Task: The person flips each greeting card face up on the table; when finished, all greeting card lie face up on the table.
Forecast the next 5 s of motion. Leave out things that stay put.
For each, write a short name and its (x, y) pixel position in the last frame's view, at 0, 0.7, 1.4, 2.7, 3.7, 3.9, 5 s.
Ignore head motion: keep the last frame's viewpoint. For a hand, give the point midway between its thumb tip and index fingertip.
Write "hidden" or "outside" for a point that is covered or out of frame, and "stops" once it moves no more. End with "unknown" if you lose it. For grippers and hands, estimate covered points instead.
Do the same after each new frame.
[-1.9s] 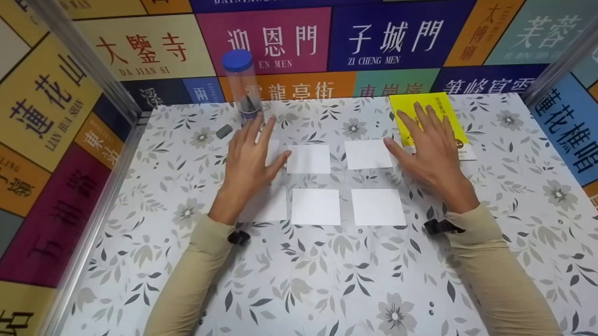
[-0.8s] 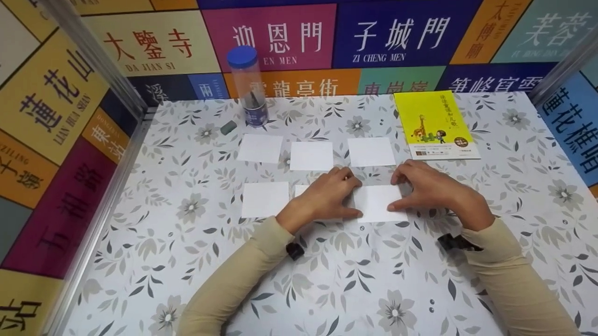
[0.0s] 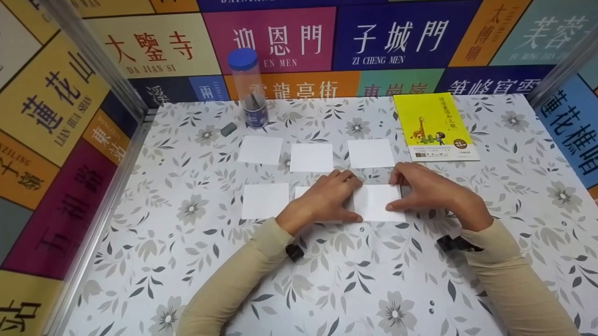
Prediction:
pink carnation greeting card: (381, 203) (378, 190) (373, 195) (383, 189) (379, 186) stops
red calligraphy card (老师您辛苦了): (301, 191) (301, 191) (301, 191) (301, 191) (315, 197) stops
left hand: (367, 199) (368, 179) (376, 173) (361, 195) (316, 193) (317, 192) (322, 172)
right hand: (396, 192) (389, 172) (380, 166) (396, 177) (336, 191) (337, 190) (327, 168)

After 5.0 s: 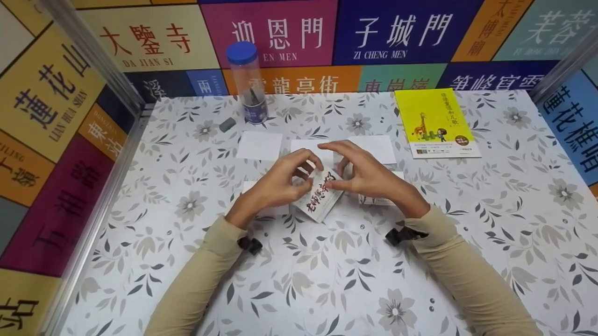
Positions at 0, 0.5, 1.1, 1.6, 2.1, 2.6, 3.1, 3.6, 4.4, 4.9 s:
red calligraphy card (老师您辛苦了): (320, 196) (320, 186) (325, 191) (327, 188) (329, 188) (337, 181) stops
red blossom branch greeting card: (249, 187) (249, 187) (249, 187) (249, 187) (249, 187) (249, 187) (263, 198) (264, 196) (260, 185) (261, 173)
left hand: (323, 169) (318, 172) (319, 181) (317, 184) (313, 180) (282, 171) (273, 182) (264, 187) (265, 168) (270, 158)
right hand: (328, 164) (342, 174) (341, 184) (341, 182) (332, 180) (292, 190) (281, 198) (281, 197) (270, 181) (267, 167)

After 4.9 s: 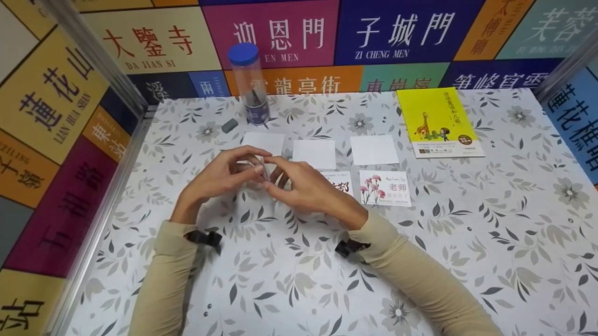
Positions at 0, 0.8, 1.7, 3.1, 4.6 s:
red blossom branch greeting card: (263, 174) (267, 188) stops
left hand: (272, 159) (259, 170) (259, 170) (352, 140) (372, 135)
right hand: (269, 168) (285, 176) (287, 191) (394, 147) (389, 148)

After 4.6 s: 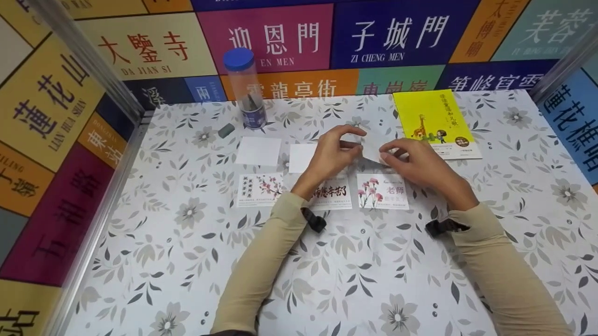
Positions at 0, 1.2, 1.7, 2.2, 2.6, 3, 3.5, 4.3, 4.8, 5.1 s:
red calligraphy card (桃李满天下): (372, 147) (380, 125) (373, 139) (369, 149) stops
left hand: (369, 139) (369, 138) (359, 138) (361, 154) (362, 155) (354, 139) (307, 141) (296, 148) stops
right hand: (386, 151) (405, 116) (391, 143) (384, 160) (385, 161) (385, 154) (350, 158) (336, 166) stops

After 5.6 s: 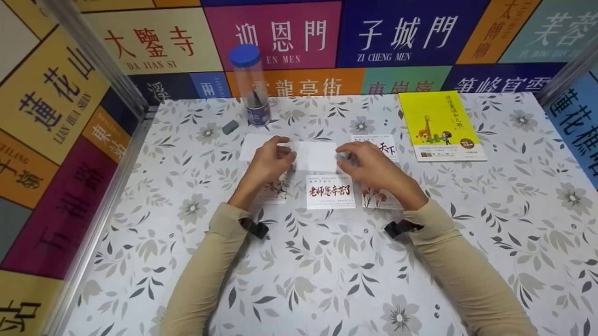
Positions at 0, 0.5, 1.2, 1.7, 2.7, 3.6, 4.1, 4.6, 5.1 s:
left hand: (299, 143) (304, 143) (298, 135) (309, 128) (317, 148) (315, 162) (317, 163) (303, 141) (252, 140)
right hand: (341, 157) (338, 165) (336, 166) (331, 154) (342, 151) (341, 163) (336, 167) (322, 161) (283, 156)

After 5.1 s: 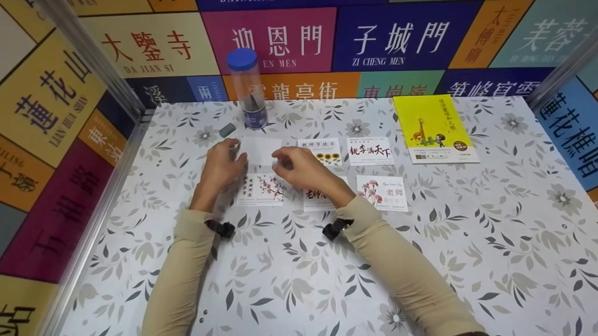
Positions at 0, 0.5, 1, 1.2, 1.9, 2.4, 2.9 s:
left hand: (249, 143) (255, 143) (250, 127) (267, 132) (263, 152) stops
right hand: (279, 159) (273, 166) (270, 159) (269, 149) (286, 144) (280, 156) (277, 163)

